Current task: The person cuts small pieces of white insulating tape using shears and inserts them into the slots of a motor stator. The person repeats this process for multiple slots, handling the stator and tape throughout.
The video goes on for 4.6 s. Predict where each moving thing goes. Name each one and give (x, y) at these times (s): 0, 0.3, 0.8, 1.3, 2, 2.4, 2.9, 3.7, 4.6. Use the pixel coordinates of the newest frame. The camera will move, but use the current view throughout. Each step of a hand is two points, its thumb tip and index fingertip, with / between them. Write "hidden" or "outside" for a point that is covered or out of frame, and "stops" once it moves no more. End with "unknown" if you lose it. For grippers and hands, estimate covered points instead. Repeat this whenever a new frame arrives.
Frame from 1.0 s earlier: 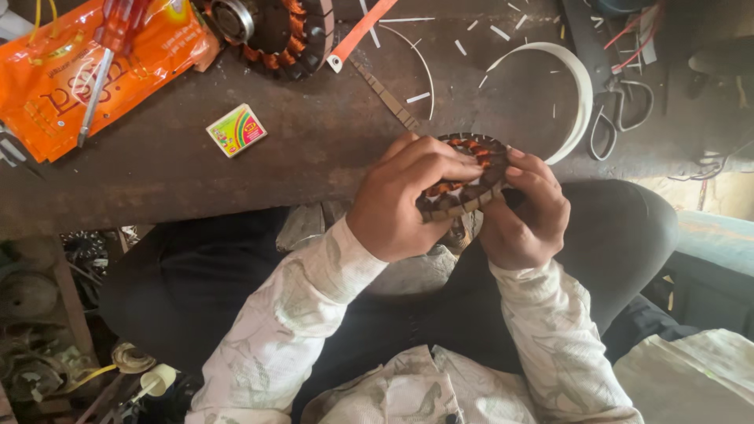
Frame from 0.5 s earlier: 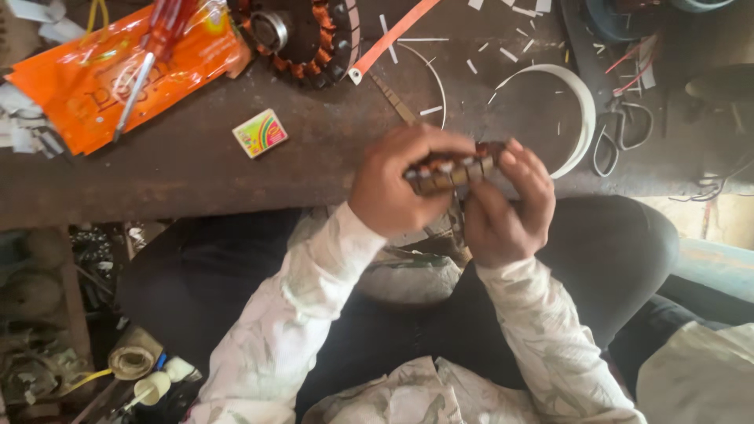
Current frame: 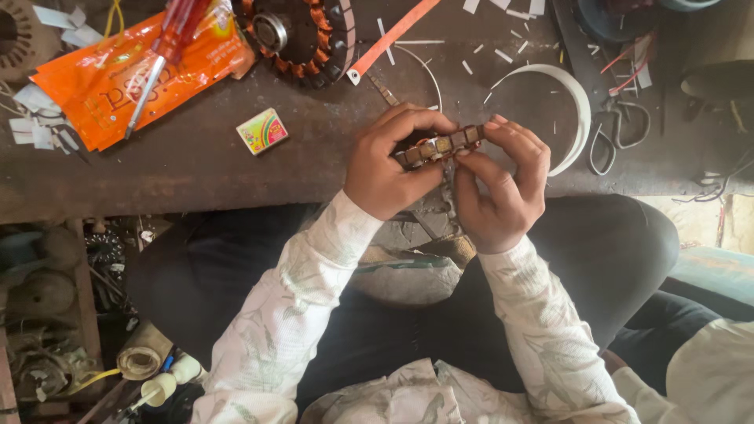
motor stator with copper windings: (441, 147) (438, 144) (432, 131) (435, 131) stops
left hand: (438, 157)/(446, 127) (435, 151)/(441, 120) (414, 144)/(430, 99) (439, 144)/(449, 104) (429, 142)/(446, 107) (431, 138)/(445, 106) (435, 141)/(447, 106) stops
right hand: (463, 156)/(467, 154) (460, 150)/(459, 145) (464, 154)/(492, 134) (452, 142)/(465, 132) (454, 141)/(460, 137) (453, 141)/(457, 134) (450, 141)/(461, 134) stops

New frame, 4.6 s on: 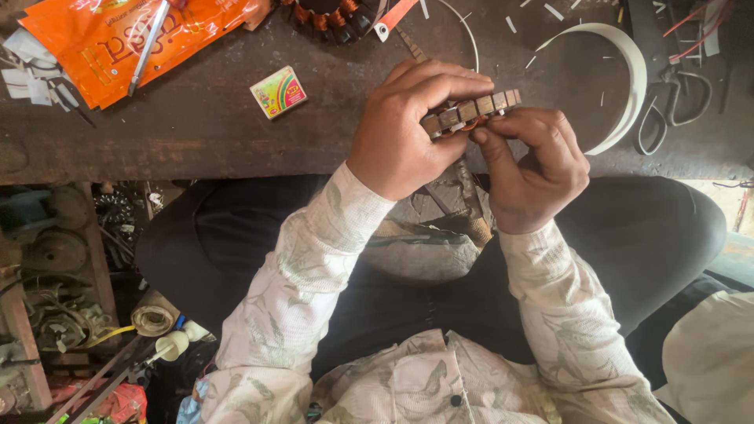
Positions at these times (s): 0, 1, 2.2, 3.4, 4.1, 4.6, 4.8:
motor stator with copper windings: (470, 114) (469, 111) (469, 112) (426, 106) stops
curled white insulating tape strip: (636, 65) (636, 65) (636, 65) (636, 65) (605, 204) (688, 111) (692, 91)
large black metal shears: (657, 66) (657, 66) (657, 66) (638, 97) (736, 119) (597, 271) (532, 285)
left hand: (468, 127)/(484, 86) (466, 125)/(485, 87) (458, 110)/(468, 89) (561, 132)/(587, 88) (512, 175)/(517, 163) (586, 155)/(605, 126) (570, 147)/(577, 124)
right hand: (479, 126)/(498, 122) (491, 122)/(493, 119) (500, 141)/(510, 108) (646, 168)/(690, 92) (720, 235)/(716, 138) (569, 343)/(565, 259) (527, 355)/(506, 283)

